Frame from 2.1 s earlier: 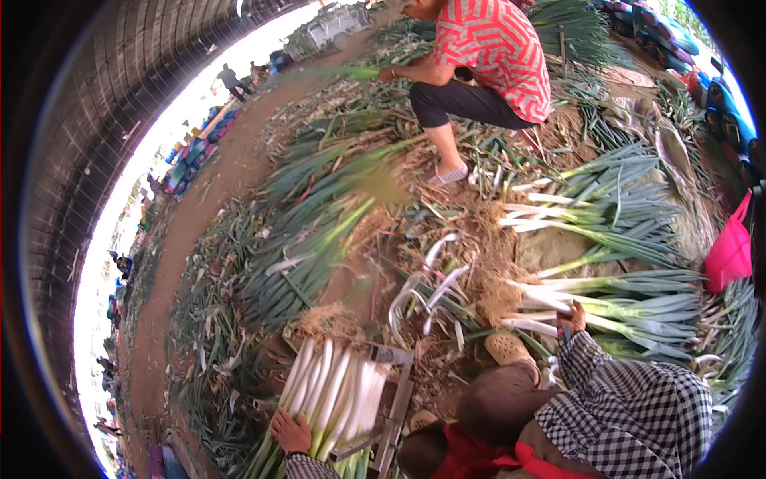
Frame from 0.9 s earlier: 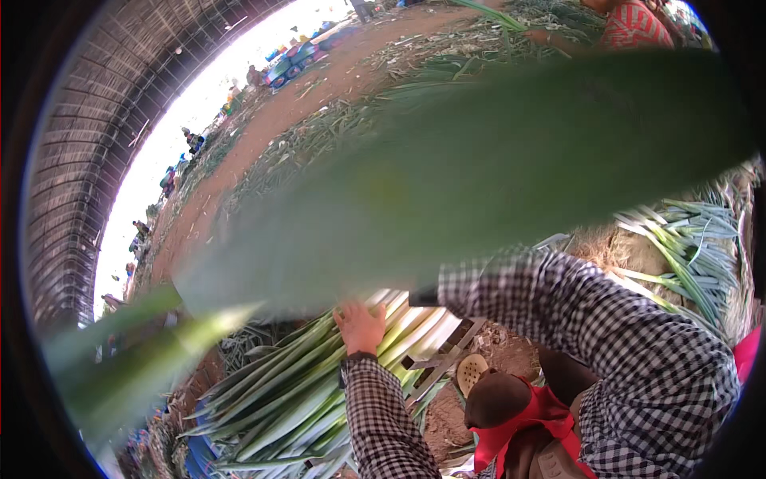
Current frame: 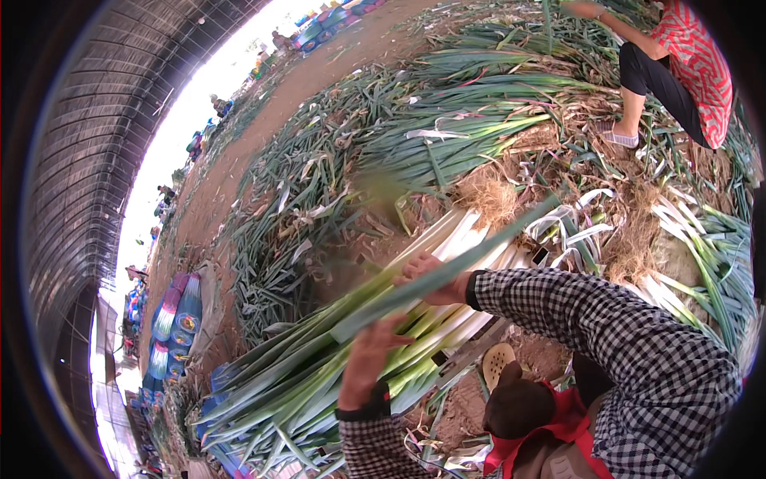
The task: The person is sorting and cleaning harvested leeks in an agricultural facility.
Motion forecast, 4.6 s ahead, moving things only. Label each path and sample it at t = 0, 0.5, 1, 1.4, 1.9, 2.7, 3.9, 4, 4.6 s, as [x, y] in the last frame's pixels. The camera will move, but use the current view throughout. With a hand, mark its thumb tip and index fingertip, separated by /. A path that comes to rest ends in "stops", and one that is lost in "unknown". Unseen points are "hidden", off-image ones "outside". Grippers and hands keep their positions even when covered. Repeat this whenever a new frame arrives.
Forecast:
bunch of peeled leeks: [377, 293] [378, 300] [400, 292] [400, 306] [405, 301] [393, 318] [395, 329] [402, 322] [395, 322]
left hand: [392, 333]/[397, 316] [242, 387]/[250, 368] [382, 343]/[378, 330] [424, 373]/[417, 357] [419, 370]/[417, 355] [435, 371]/[427, 350] [301, 457]/[286, 437] [309, 455]/[289, 435] [410, 420]/[398, 408]
right hand: [411, 286]/[399, 278] [416, 303]/[392, 283] [473, 268]/[458, 255] [510, 277]/[498, 269] [518, 272]/[514, 257] [528, 265]/[512, 261] [519, 266]/[508, 264] stops

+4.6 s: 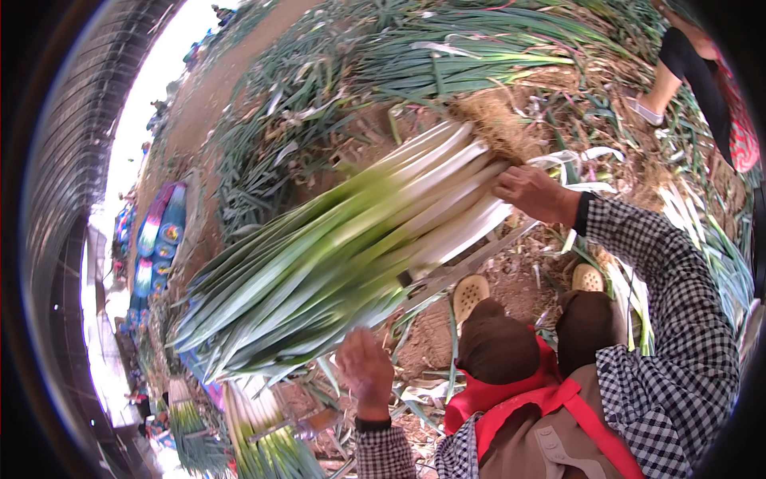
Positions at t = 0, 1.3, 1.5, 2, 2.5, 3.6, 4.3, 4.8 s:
bunch of peeled leeks: [369, 230] [401, 218] [404, 215] [385, 220] [386, 218] [390, 217] [391, 218] [392, 206]
left hand: [370, 343]/[358, 327] [487, 225]/[477, 204] [491, 232]/[484, 214] [498, 228]/[485, 198] [481, 244]/[479, 217] [414, 260]/[400, 238] [379, 290]/[364, 271] [393, 266]/[384, 245]
right hand: [512, 199]/[499, 189] [515, 189]/[502, 185] [502, 171]/[497, 170] [486, 195]/[486, 189] [489, 200]/[485, 198] [490, 199]/[479, 188] [494, 217]/[479, 201] [494, 210]/[485, 192]

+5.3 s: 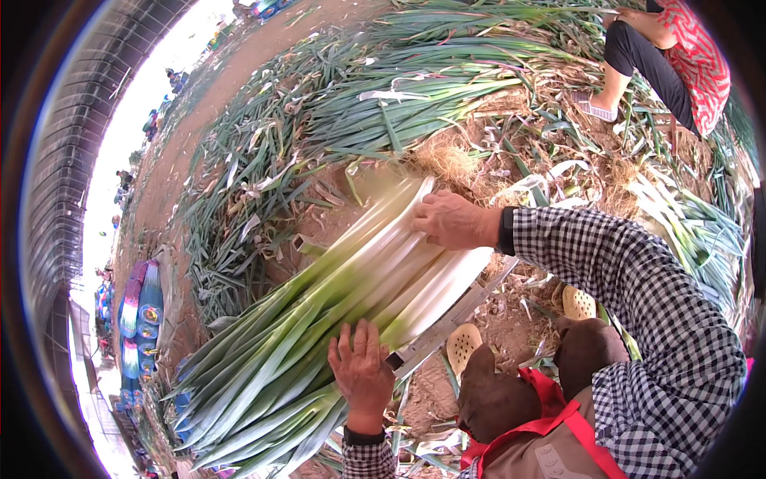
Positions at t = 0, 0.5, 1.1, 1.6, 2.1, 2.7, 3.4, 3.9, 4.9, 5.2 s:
bunch of peeled leeks: [341, 287] [350, 286] [348, 287] [348, 295] [358, 299] [334, 294] [344, 293] stops
left hand: [382, 346]/[372, 325] [367, 332]/[349, 306] [344, 298]/[343, 278] [354, 319]/[356, 298] [369, 329]/[362, 312] [371, 333]/[372, 303] [244, 414]/[224, 405] [370, 331]/[344, 312] [266, 428]/[263, 433] [266, 434]/[261, 428]
right hand: [426, 240]/[420, 228] [442, 255]/[452, 252] [446, 258]/[448, 247] [445, 251]/[442, 241] [447, 251]/[455, 239] [405, 235]/[398, 212] [421, 269]/[400, 225] [421, 259]/[411, 215] [428, 253]/[419, 210] [417, 259]/[409, 214]

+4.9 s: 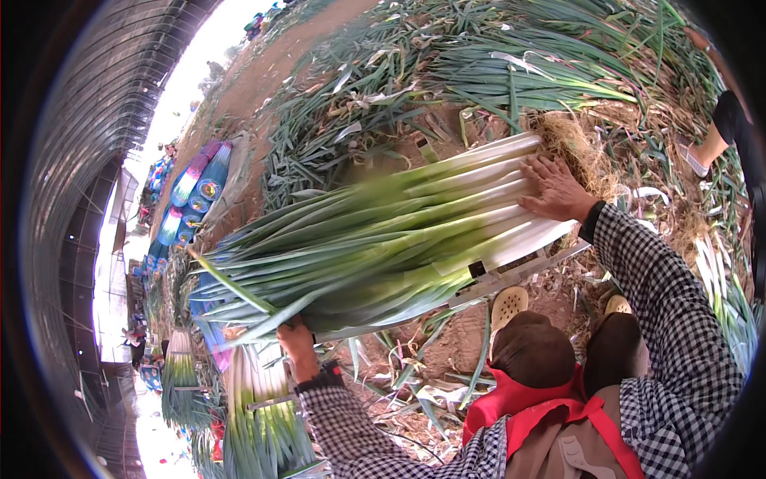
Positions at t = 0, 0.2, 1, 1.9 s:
left hand: [291, 315]/[284, 319] [286, 321]/[284, 315] [428, 237]/[415, 214] [412, 236]/[398, 208]
right hand: [522, 198]/[525, 161] [512, 198]/[516, 160] [505, 194]/[508, 161] [646, 365]/[640, 367]

